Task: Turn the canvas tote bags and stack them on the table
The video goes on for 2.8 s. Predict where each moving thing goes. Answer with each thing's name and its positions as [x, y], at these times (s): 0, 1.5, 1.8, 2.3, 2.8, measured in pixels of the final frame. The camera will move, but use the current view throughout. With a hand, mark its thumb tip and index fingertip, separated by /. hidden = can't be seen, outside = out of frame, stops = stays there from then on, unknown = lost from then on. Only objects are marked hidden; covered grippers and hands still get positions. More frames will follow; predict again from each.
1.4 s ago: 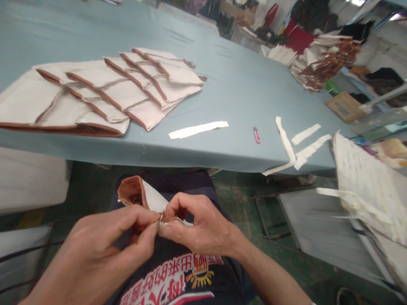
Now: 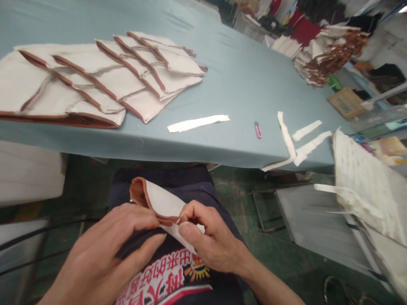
cream canvas tote bag with brown lining: [162, 205] [160, 216] [152, 212] [160, 225] [163, 229]
left hand: [153, 232]/[160, 231] [134, 233]/[143, 249] [134, 222]/[144, 241] [136, 221]/[141, 238] [142, 219]/[138, 235]
right hand: [173, 230]/[184, 233] [161, 231]/[151, 212] [153, 229]/[164, 225] [152, 229]/[161, 225] [137, 250]/[162, 222]

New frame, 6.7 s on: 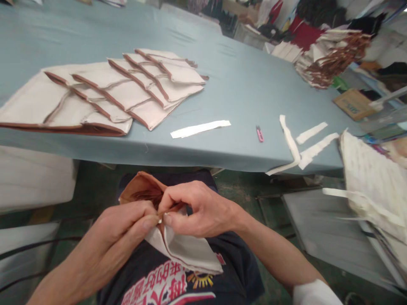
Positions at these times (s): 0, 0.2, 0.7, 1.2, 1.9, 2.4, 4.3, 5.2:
cream canvas tote bag with brown lining: [172, 230] [173, 225] [175, 241] [179, 227] [157, 190] [169, 178] [179, 178] [181, 202]
white fabric strip: [200, 128] [200, 128] [200, 128] [200, 128] [200, 128] [201, 124] [231, 114] [168, 159]
left hand: [156, 212]/[142, 240] [160, 208]/[148, 236] [160, 214]/[155, 244] [168, 210]/[148, 235] [153, 172]/[146, 192] [165, 149]/[165, 148] [177, 143]/[173, 137] [161, 159]/[163, 181]
right hand: [168, 219]/[167, 221] [169, 215]/[171, 215] [162, 236]/[170, 218] [166, 219]/[174, 211] [172, 138]/[177, 135] [181, 129]/[183, 139] [253, 68]/[254, 77] [207, 117]/[206, 141]

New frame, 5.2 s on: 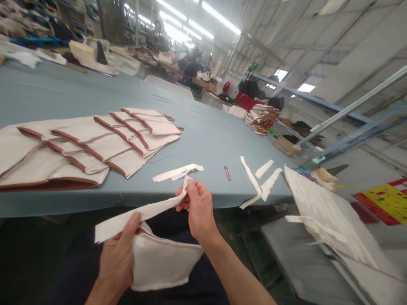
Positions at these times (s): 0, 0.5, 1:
white fabric strip: [148, 211] [146, 210] [186, 192]
left hand: [139, 211]/[138, 236] [128, 205]/[128, 229] [158, 206]/[149, 224]
right hand: [182, 175]/[183, 191] [180, 191]/[175, 194] [186, 179]/[188, 188]

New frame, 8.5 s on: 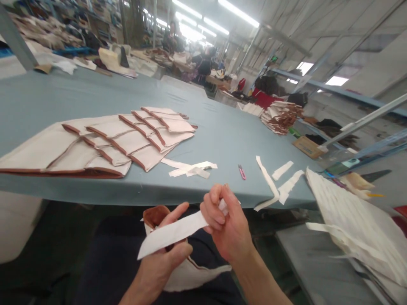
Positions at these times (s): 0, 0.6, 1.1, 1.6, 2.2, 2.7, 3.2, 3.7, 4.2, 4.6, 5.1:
cream canvas tote bag with brown lining: [178, 264] [165, 260] [158, 263] [163, 274] [153, 266] [147, 256] [156, 260] [147, 260] [137, 276] [151, 257] [160, 249]
white fabric strip: [184, 228] [178, 225] [167, 226] [156, 239] [147, 237] [151, 232] [156, 238] [172, 241] [160, 255] [185, 239] [177, 231]
left hand: [190, 239]/[187, 212] [164, 218]/[159, 234] [154, 216]/[143, 237] [177, 244]/[174, 265] [170, 238]/[164, 260] [167, 251]/[167, 257] [170, 259]/[167, 267] [154, 260]/[151, 233] [144, 269]/[134, 289] [144, 253]/[147, 261] [161, 233]/[166, 229]
right hand: [222, 179]/[215, 212] [225, 196]/[213, 221] [230, 204]/[216, 229] [151, 248]/[154, 232] [157, 237]/[157, 227] [157, 241]/[152, 237] [157, 238]/[153, 242] [170, 225]/[170, 239] [154, 242]/[157, 253] [177, 237]/[186, 251] [170, 227]/[174, 242]

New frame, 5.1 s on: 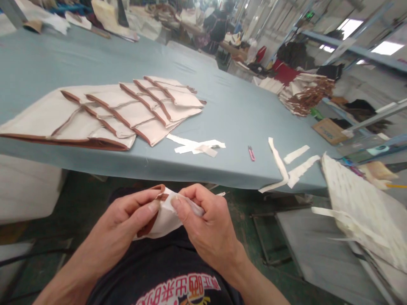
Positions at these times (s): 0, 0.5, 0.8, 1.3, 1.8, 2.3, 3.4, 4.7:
cream canvas tote bag with brown lining: [164, 217] [160, 215] [159, 215] [158, 214] [156, 209] [151, 213] [150, 210] [154, 222]
white fabric strip: [181, 202] [177, 201] [175, 199] [173, 198] [171, 198] [165, 198] [161, 195] [157, 203]
left hand: [165, 203]/[170, 200] [160, 202]/[166, 199] [160, 201]/[167, 198] [157, 198]/[166, 199] [157, 199]/[162, 200] [154, 203]/[159, 198] unknown
right hand: [173, 198]/[178, 212] [168, 197]/[170, 205] [166, 197]/[169, 202] [163, 194]/[167, 201] [158, 194]/[164, 201] [159, 197]/[161, 203] [156, 195]/[164, 202] [154, 204]/[160, 205]

